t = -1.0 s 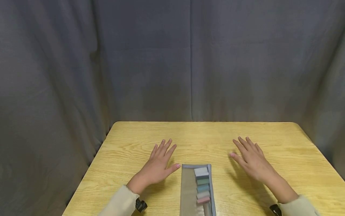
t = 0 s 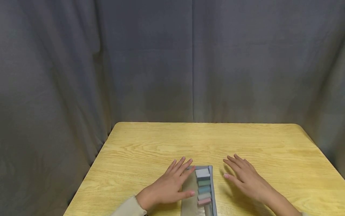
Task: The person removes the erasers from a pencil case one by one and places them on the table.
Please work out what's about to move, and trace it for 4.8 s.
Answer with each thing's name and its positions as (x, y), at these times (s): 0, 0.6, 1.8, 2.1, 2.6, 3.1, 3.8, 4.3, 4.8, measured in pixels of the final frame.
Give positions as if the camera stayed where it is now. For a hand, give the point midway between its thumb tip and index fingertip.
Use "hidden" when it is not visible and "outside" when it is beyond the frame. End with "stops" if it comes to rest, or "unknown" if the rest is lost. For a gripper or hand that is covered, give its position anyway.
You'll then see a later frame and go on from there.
gray mesh pencil case: (198, 193) (198, 193) (196, 190) (195, 187) (195, 184) stops
pink eraser: (204, 202) (204, 202) (201, 193) (201, 189) (200, 185) (200, 183) stops
beige eraser: (209, 211) (209, 211) (206, 204) (205, 200) (204, 196) (203, 193) stops
left hand: (194, 175) (200, 188) (201, 188) (200, 185) stops
right hand: (221, 164) (217, 177) (213, 204) (211, 206) (211, 205) (211, 203) (211, 197) (211, 192) (210, 187)

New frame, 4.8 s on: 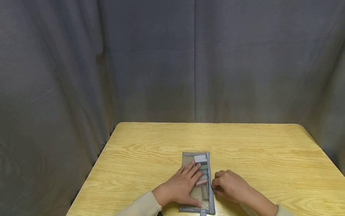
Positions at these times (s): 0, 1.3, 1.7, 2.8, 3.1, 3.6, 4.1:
right hand: (212, 187) (211, 176) (211, 174) (211, 165) (211, 164) (211, 160) (210, 158)

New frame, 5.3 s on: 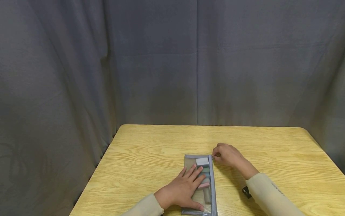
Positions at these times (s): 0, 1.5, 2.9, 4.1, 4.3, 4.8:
right hand: (212, 155) (212, 154) (218, 163) (214, 182) stops

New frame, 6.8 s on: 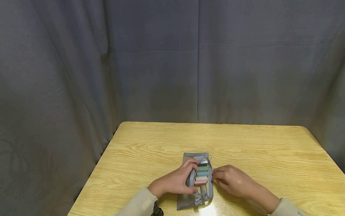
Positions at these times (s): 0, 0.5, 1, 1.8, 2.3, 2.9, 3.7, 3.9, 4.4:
pink eraser: (201, 182) (201, 182) (201, 182) (200, 184) (202, 182) (209, 175) (220, 166) (224, 164) (228, 160)
right hand: (212, 177) (207, 176) (204, 180) (204, 180) (206, 177) (213, 171) (224, 163) (226, 161) (231, 158)

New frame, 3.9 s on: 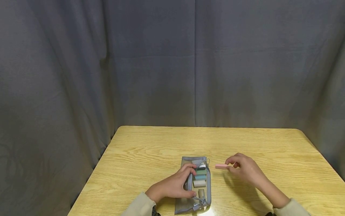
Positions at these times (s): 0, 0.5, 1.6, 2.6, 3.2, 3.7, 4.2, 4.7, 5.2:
pink eraser: (222, 167) (226, 163) (232, 158) stops
right hand: (224, 164) (229, 161) (234, 154) (235, 153) (232, 152) (225, 156) (219, 163) (213, 169) (209, 174)

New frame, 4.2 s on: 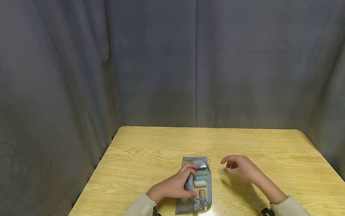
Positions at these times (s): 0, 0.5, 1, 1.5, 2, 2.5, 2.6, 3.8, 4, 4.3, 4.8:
right hand: (220, 163) (214, 169) (210, 174) (207, 180) (205, 184) (203, 186) (203, 186) (202, 189) (204, 189) (206, 189) (207, 190)

